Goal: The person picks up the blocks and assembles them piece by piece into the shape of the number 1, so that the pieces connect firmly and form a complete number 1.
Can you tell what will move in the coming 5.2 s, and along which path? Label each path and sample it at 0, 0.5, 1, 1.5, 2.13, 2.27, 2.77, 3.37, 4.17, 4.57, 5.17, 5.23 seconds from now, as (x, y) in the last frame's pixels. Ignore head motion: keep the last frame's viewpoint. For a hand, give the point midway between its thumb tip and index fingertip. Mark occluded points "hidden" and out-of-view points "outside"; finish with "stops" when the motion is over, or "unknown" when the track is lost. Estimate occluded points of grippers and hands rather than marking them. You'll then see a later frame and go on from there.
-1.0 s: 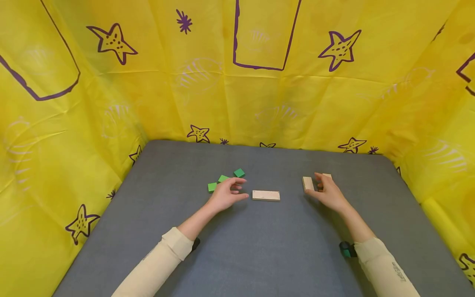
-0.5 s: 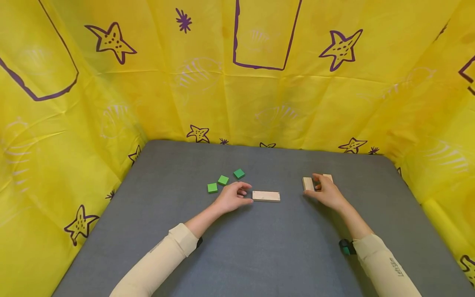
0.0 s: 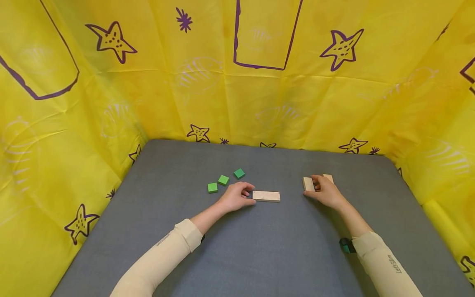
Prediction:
long pale wooden block: (266, 196) (266, 196) (266, 196) (266, 197) (265, 199) (265, 201) (266, 208) (269, 219) (268, 235) stops
left hand: (253, 196) (253, 197) (253, 197) (253, 198) (252, 200) (252, 202) (253, 209) (254, 220) (252, 236) stops

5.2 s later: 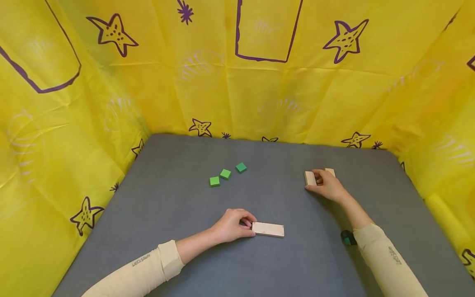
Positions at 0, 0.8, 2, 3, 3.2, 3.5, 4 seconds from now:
short pale wooden block: (310, 178) (310, 178) (309, 179) (298, 185) (294, 186) (290, 189) (281, 193)
right hand: (309, 180) (309, 180) (310, 183) (300, 189) (297, 191) (291, 193) (282, 197)

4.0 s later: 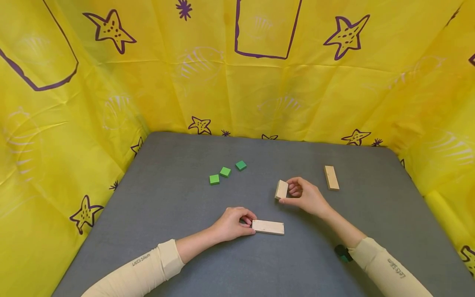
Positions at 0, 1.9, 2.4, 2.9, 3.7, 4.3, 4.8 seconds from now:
short pale wooden block: (281, 191) (268, 210) stops
right hand: (282, 195) (267, 214) (267, 213) unknown

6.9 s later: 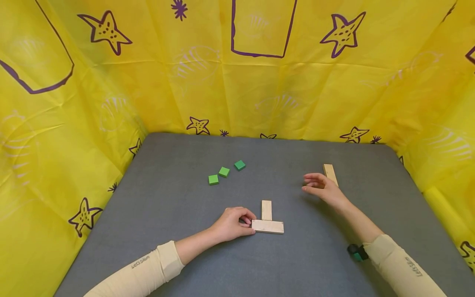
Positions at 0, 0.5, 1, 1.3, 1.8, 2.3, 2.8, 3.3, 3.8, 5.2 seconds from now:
right hand: (303, 183) (312, 178) (322, 176) (327, 175) (334, 174) (334, 176) (333, 176) stops

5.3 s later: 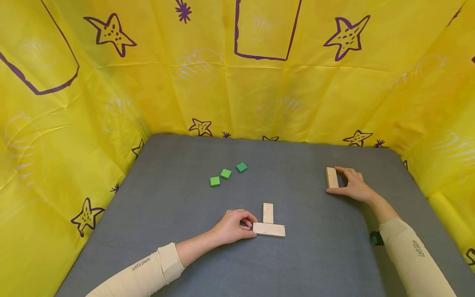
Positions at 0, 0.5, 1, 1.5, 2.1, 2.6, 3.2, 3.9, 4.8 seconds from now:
long pale wooden block: (332, 178) (333, 179) (332, 179) (330, 178) (326, 178) (321, 177) (314, 178) (300, 180) (283, 183)
right hand: (332, 180) (332, 180) (332, 181) (331, 180) (327, 179) (322, 178) (314, 178) (299, 181) (281, 185)

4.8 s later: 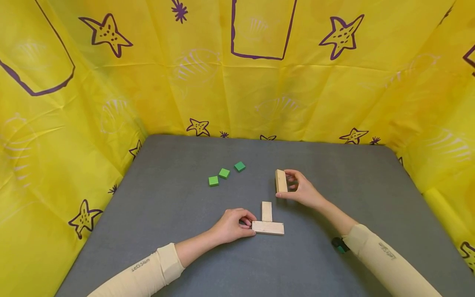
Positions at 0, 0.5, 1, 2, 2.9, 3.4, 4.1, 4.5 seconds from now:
long pale wooden block: (281, 181) (276, 182) (272, 184) (267, 187) stops
right hand: (279, 184) (273, 184) (269, 186) stops

